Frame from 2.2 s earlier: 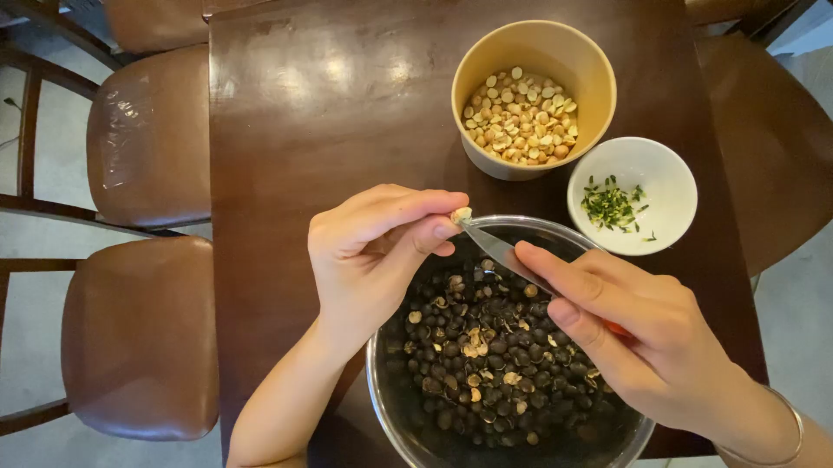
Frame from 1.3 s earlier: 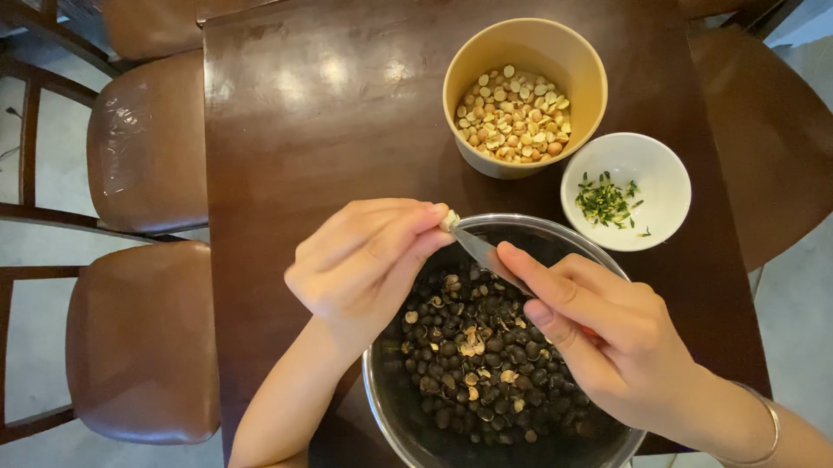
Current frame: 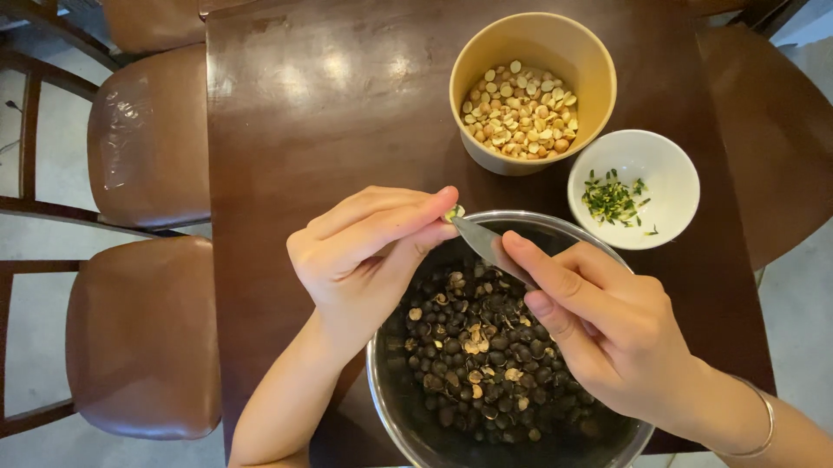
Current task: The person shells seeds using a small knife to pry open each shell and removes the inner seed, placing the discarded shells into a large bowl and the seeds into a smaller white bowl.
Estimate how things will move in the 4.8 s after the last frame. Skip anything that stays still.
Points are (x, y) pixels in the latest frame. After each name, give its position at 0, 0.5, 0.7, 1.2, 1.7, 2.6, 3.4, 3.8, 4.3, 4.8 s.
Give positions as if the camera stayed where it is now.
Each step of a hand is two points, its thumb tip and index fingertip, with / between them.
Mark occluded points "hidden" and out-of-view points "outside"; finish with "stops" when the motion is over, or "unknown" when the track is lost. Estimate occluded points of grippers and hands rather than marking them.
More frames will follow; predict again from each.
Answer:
small knife with orange handle: (536, 282) (577, 264) (590, 259) (587, 263) (697, 203) (506, 454) stops
pale shelled lotus seed: (453, 213) (471, 214) (514, 249) (505, 232) (498, 218) hidden hidden hidden hidden hidden
left hand: (448, 221)/(442, 192) (465, 232)/(464, 193) (509, 258)/(510, 227) (513, 272)/(513, 245) (493, 232)/(493, 206) (246, 126)/(217, 79) outside outside outside (420, 355)/(418, 345)
right hand: (529, 299)/(513, 241) (556, 291)/(541, 204) (540, 286)/(531, 234) (527, 273)/(538, 255) (629, 204)/(636, 188) (670, 271)/(669, 204) (597, 259)/(589, 208) (584, 245)/(576, 191) (663, 286)/(660, 214) (555, 396)/(540, 342)

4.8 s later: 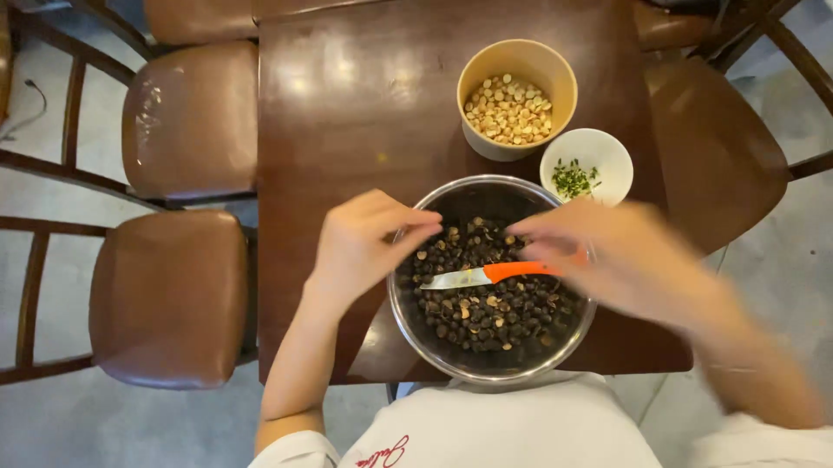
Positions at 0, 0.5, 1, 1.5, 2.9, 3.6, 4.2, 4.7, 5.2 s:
small knife with orange handle: (498, 272) (501, 288) (578, 250) (608, 231) (624, 239) (608, 238) (631, 230) (612, 240) (562, 232)
left hand: (434, 224)/(434, 213) (440, 255)/(451, 239) (436, 281)/(445, 276) (455, 319)/(488, 268) (450, 246)/(459, 242) (461, 249)/(472, 242) (468, 277)/(467, 274) (504, 233)/(503, 227) (518, 235)/(519, 224)
right hand: (527, 264)/(520, 230) (501, 300)/(503, 279) (586, 260)/(576, 230) (617, 233)/(611, 225) (633, 237)/(616, 217) (609, 240)/(595, 222) (613, 237)/(617, 218) (586, 248)/(578, 234) (519, 243)/(515, 235)

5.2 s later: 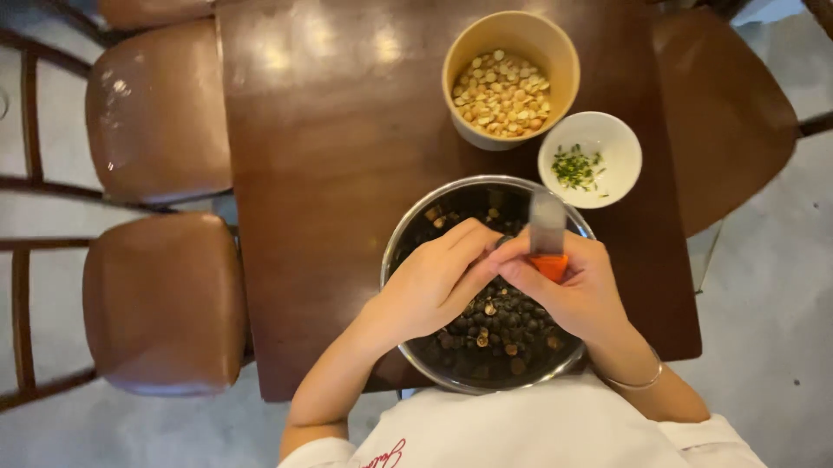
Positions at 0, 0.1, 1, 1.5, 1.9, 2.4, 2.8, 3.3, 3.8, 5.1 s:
small knife with orange handle: (548, 256) (537, 254) (554, 213) (513, 235) (511, 234) (519, 239) (524, 248) (519, 251) (510, 260) (518, 265)
left hand: (499, 266)/(500, 252) (495, 262)/(500, 241) (508, 239)/(514, 216) (494, 246)/(497, 223) (492, 247)/(500, 226) (488, 248)/(482, 237) (488, 244)/(480, 238) (480, 231)/(484, 236) (472, 233)/(475, 230) (503, 265)/(494, 251)
right hand: (502, 268)/(497, 260) (499, 272)/(497, 260) (508, 240)/(519, 223) (486, 252)/(487, 235) (484, 255)/(488, 237) (485, 249)/(504, 247) (527, 260)/(512, 222) (512, 267)/(497, 218) (510, 277)/(496, 221) (526, 287)/(514, 250)

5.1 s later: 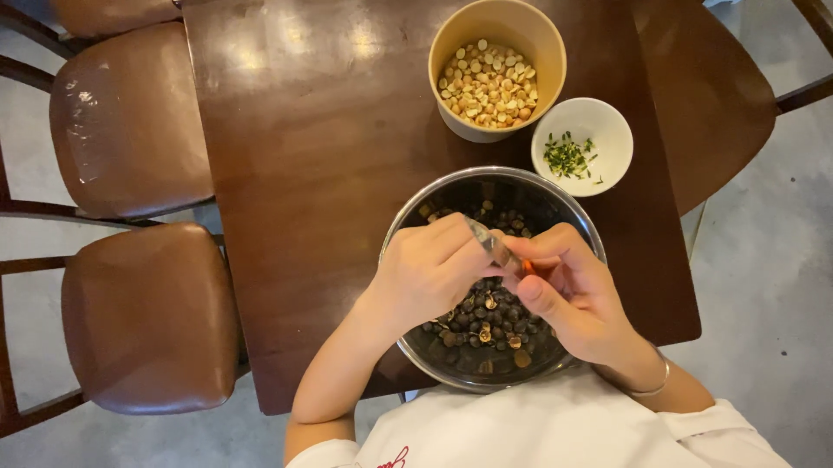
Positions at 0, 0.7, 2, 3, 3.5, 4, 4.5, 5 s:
small knife with orange handle: (518, 265) (525, 276) (519, 279) (517, 280) (522, 279) (530, 274) (526, 267) (526, 281)
left hand: (503, 267)/(493, 254) (491, 268)/(480, 243) (491, 281)/(483, 265) (506, 280)/(494, 243) (508, 263)/(496, 242) (508, 269)/(509, 247) (511, 272)/(501, 254) (491, 268)/(504, 247)
right hand: (528, 288)/(513, 249) (534, 289)/(508, 235) (526, 288)/(500, 257) (507, 301)/(513, 261) (516, 297)/(524, 259) (525, 292)/(529, 256) (535, 285)/(535, 257) (521, 303)/(524, 257)

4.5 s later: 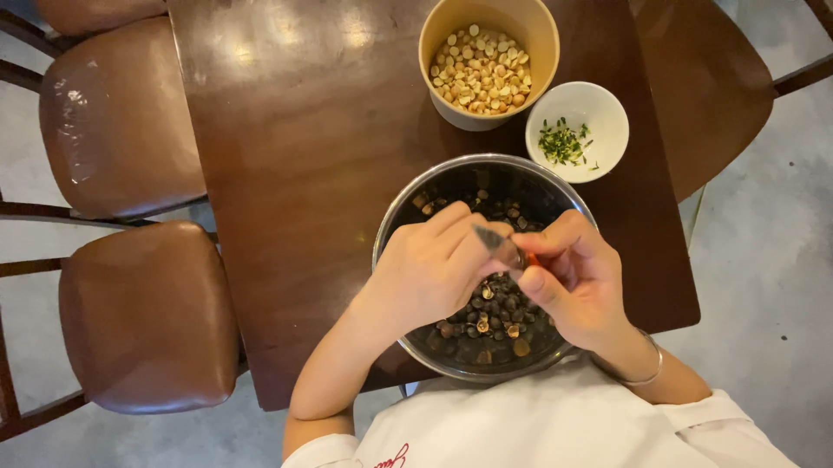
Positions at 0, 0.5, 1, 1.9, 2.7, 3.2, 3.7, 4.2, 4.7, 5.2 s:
small knife with orange handle: (521, 259) (521, 274) (542, 243) (508, 252) (506, 246) (507, 246) (515, 245) (518, 240) (519, 241) (541, 249)
dark unshelled lotus seed: hidden hidden (531, 255) hidden (481, 248) (487, 249) (492, 255) (493, 247) (493, 252) (500, 257)
left hand: (505, 266)/(493, 248) (484, 261)/(497, 240) (530, 266)/(522, 256) (458, 252)/(450, 245) (455, 253)/(464, 239) (479, 254)/(489, 234) (493, 256)/(497, 237) (501, 255)/(503, 230) (489, 251)/(509, 231) (498, 243)/(510, 236)
right hand: (531, 277)/(530, 248) (516, 297)/(519, 249) (551, 267)/(546, 229) (507, 264)/(481, 219) (485, 268)/(488, 248) (486, 270)/(479, 244) (493, 267)/(482, 243) (495, 261)/(487, 240) (492, 263)/(494, 249) (509, 253)/(499, 256)

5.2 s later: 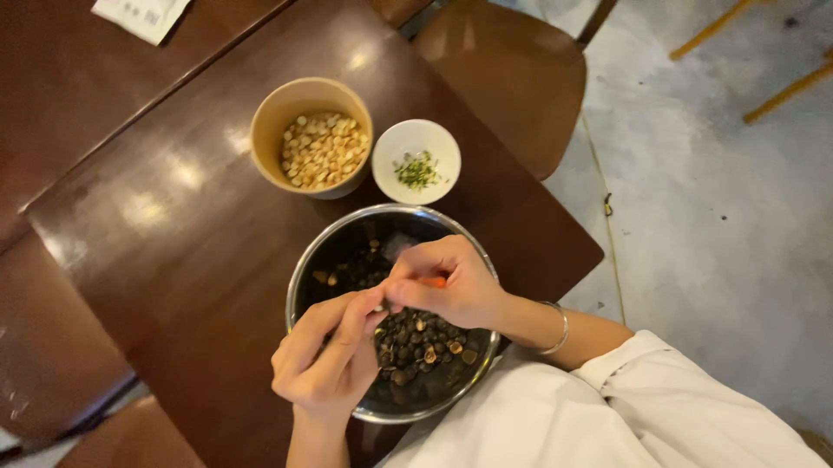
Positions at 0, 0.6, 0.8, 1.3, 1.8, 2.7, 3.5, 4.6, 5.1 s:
small knife with orange handle: (424, 277) (403, 299) (400, 306) (404, 310) (404, 285) (416, 299) (414, 310) (411, 293) (431, 294)
dark unshelled lotus seed: (384, 303) (377, 282) (374, 287) (372, 295) (374, 283) (377, 285) (378, 295) (376, 293) (382, 302)
left hand: (372, 294)/(372, 288) (377, 300)/(360, 276) (374, 300)/(358, 277) (367, 306)/(351, 282) (375, 288)/(360, 267) (372, 299)/(338, 253) (361, 307)/(295, 301) (377, 304)/(300, 310) (382, 311)/(302, 304)
right hand: (396, 294)/(393, 298) (411, 307)/(376, 260) (400, 321)/(371, 267) (408, 321)/(379, 279) (421, 293)/(392, 270) (415, 312)/(388, 267) (415, 319)/(387, 278) (428, 300)/(395, 278) (438, 266)/(405, 295)

